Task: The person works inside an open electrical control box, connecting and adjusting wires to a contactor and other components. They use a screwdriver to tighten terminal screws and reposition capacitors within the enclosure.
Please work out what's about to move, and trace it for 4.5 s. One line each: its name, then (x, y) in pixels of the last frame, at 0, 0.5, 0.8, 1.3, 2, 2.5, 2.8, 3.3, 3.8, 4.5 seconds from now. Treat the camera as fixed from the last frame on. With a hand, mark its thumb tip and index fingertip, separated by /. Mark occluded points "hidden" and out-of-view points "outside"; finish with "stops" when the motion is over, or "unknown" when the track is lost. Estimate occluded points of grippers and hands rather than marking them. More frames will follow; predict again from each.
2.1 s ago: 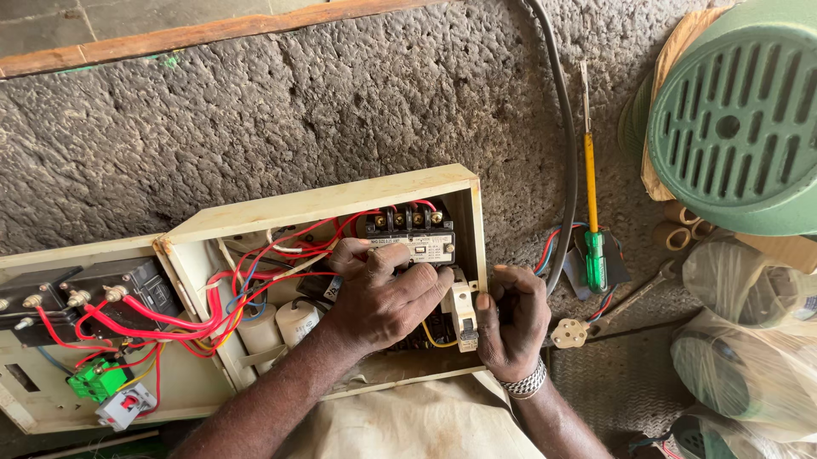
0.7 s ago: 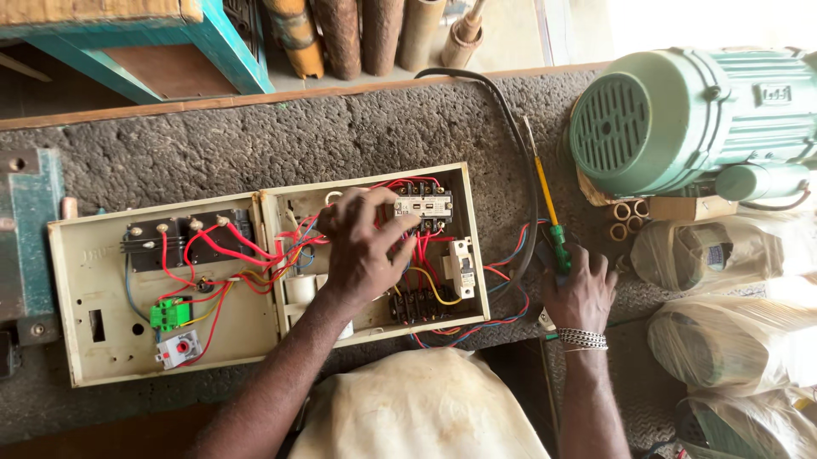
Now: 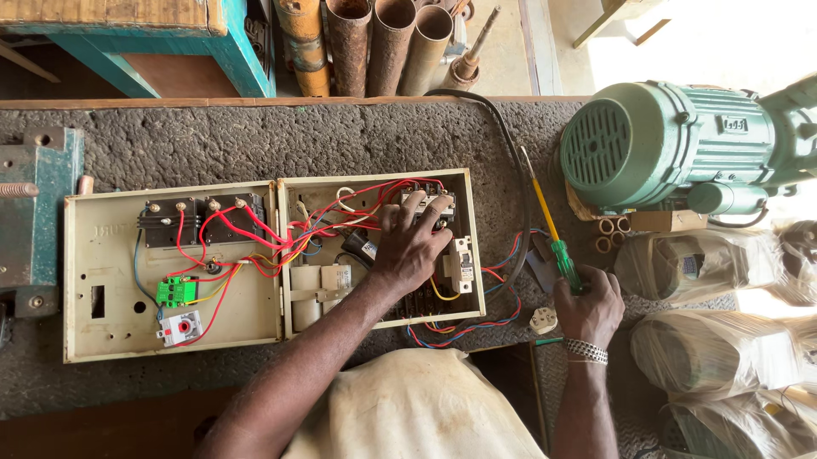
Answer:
black and white contactor: (425, 205) (426, 201) (429, 208) (429, 208) (439, 204) (435, 198) (436, 201) stops
left hand: (434, 234)/(436, 240) (446, 233)/(461, 232) (438, 250)/(447, 253) (423, 296)/(445, 278) (425, 225)/(419, 193) (434, 214)/(415, 194) (436, 215)/(421, 190) (440, 214)/(423, 189) stops
right hand: (565, 280)/(578, 272) (546, 283)/(561, 272) (545, 284)/(562, 271) (537, 272)/(558, 250) (479, 246)/(469, 208) (479, 250)/(460, 202) (482, 250)/(463, 204) (473, 256)/(471, 204) stops

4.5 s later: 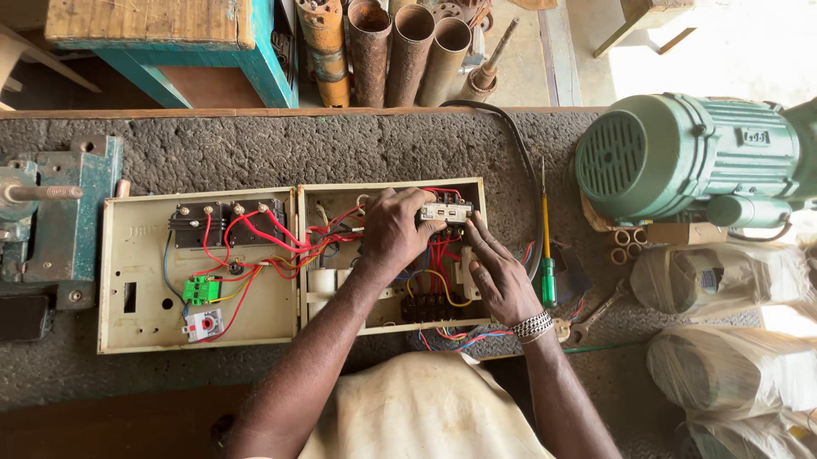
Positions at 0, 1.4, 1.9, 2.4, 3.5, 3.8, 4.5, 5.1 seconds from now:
black and white contactor: (444, 213) (417, 216) stops
left hand: (444, 227)/(431, 198) (163, 334)/(148, 305) (114, 324)/(94, 295) (183, 362)/(179, 350) (244, 432)/(264, 394) (283, 434)/(309, 388) (407, 257)/(398, 221) (426, 261)/(410, 215)
right hand: (471, 263)/(470, 220) (456, 339)/(510, 325) (450, 351)/(504, 332) (449, 347)/(494, 332) (441, 354)/(479, 339) (437, 356)/(468, 335) (506, 312)/(512, 295) (497, 290)/(496, 276)

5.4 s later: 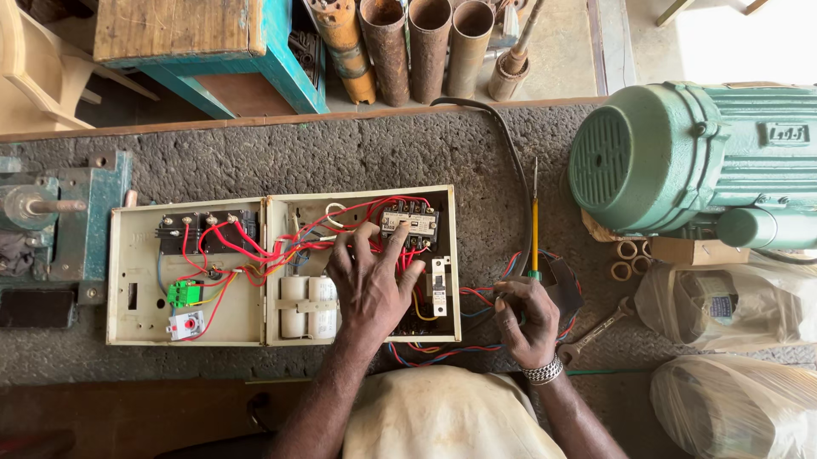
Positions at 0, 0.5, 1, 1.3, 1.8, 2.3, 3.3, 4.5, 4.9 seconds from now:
left hand: (418, 266)/(403, 226) (405, 260)/(402, 225) (402, 259)/(403, 224) (392, 267)/(384, 233) (390, 290)/(385, 273) (372, 301)/(366, 290) (405, 315)/(388, 314) (449, 340)/(435, 330) (409, 290)/(406, 292)
right hand: (501, 300)/(501, 287) (495, 301)/(492, 292) (494, 298)/(491, 292) (491, 292)/(488, 283) (479, 275)/(474, 259) (534, 268)/(538, 256) (549, 309)/(554, 295) (493, 321)/(501, 282) (493, 313)/(500, 283)

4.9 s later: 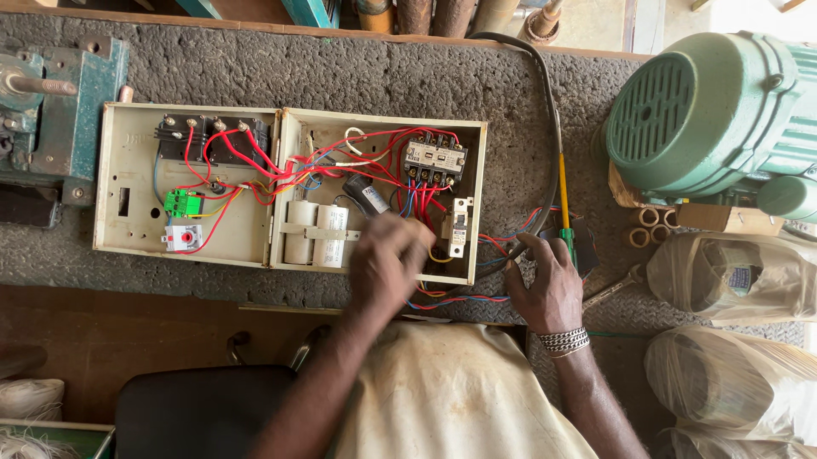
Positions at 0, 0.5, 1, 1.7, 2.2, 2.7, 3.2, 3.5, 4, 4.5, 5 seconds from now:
black and white contactor: (435, 158) (435, 158) (435, 158) (435, 158) (446, 166) (431, 160) (405, 180) (410, 185) (432, 163) (445, 150) (450, 162)
left hand: (432, 233)/(427, 235) (395, 204)/(401, 204) (401, 192)/(402, 200) (482, 272)/(479, 260) (472, 189)/(428, 128) (446, 177)/(405, 120) (381, 220)/(325, 143) (377, 232)/(329, 147) (414, 204)/(343, 144) (461, 170)/(401, 101) (488, 171)/(429, 107)
right hand: (511, 266)/(522, 236) (515, 267)/(521, 244) (518, 266)/(524, 247) (479, 278)/(485, 263) (508, 202)/(511, 192) (502, 208)/(508, 193) (511, 194)/(514, 179) (501, 171)/(503, 160) (507, 182)/(506, 174) (520, 220)/(518, 214) (494, 245)/(495, 230)

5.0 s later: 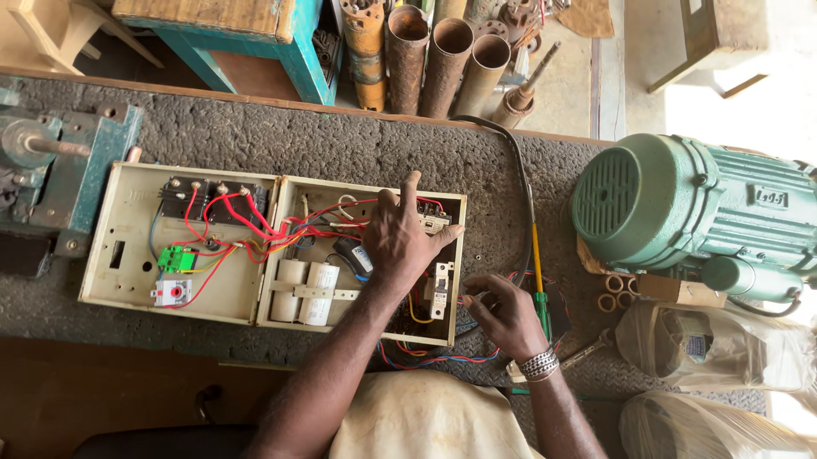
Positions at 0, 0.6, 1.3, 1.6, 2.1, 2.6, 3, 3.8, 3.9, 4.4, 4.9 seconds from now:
cream metal control box with hinged lid: (269, 251) (269, 251) (255, 236) (272, 225) (275, 217) (284, 218) (273, 227) (269, 248) (272, 246) (299, 246) (298, 253)
small metal screw: hidden hidden hidden (455, 270) (455, 270) (465, 251) (472, 239) (493, 230) hidden hidden hidden
left hand: (462, 231)/(410, 172) (453, 347)/(425, 312) (421, 293)/(398, 247) (410, 270)/(378, 239) (350, 253)/(330, 232) (350, 276)/(334, 265) (369, 283)/(351, 271) (450, 311)/(436, 302) (454, 312)/(437, 303) (376, 314)/(375, 298) (268, 229)/(264, 208)
right hand: (468, 301)/(469, 287) (480, 309)/(476, 294) (509, 313)/(504, 299) (512, 299)/(509, 290) (515, 267)/(521, 255) (430, 246)/(430, 252) (478, 241)/(480, 233) (484, 249)/(483, 244) (478, 261)/(472, 247) stops

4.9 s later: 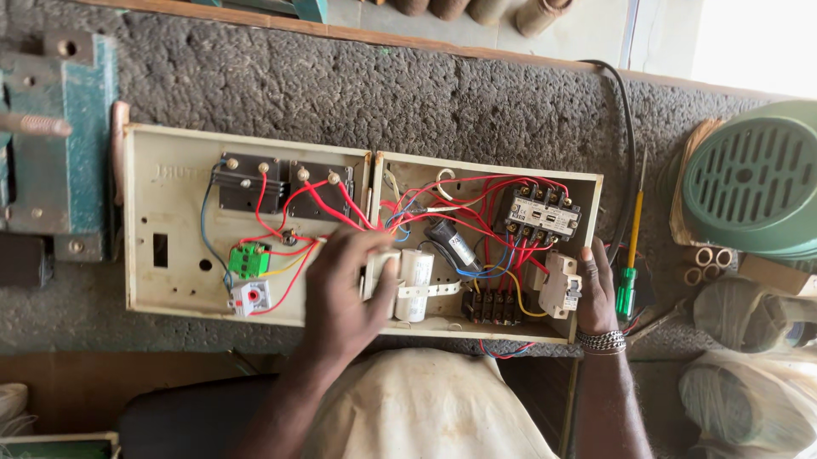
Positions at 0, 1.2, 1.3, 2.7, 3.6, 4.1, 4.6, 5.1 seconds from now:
cream metal control box with hinged lid: (366, 242) (350, 243) (345, 240) (351, 239) (356, 236) (370, 240) (367, 254) (367, 254)
black cylindrical capacitor: (454, 246) (462, 254) (452, 250) (439, 277) (486, 266) (529, 256) (467, 267) (379, 320)
small metal screw: hidden (600, 201) (600, 201) (600, 201) (549, 187) (505, 175) (618, 226) hidden
left hand: (392, 262)/(386, 238) (459, 258)/(463, 230) (446, 260)/(453, 226) (446, 217)/(441, 226) (629, 197)/(635, 190) (530, 187)/(532, 180) (435, 245)/(459, 228) (399, 290)/(383, 271)
right hand: (588, 251)/(574, 232) (581, 248)/(571, 229) (581, 248)/(571, 228) (584, 244)/(575, 228) (587, 248)/(585, 233) (584, 254)/(586, 239) (618, 230)/(614, 230) (431, 232)/(417, 198)

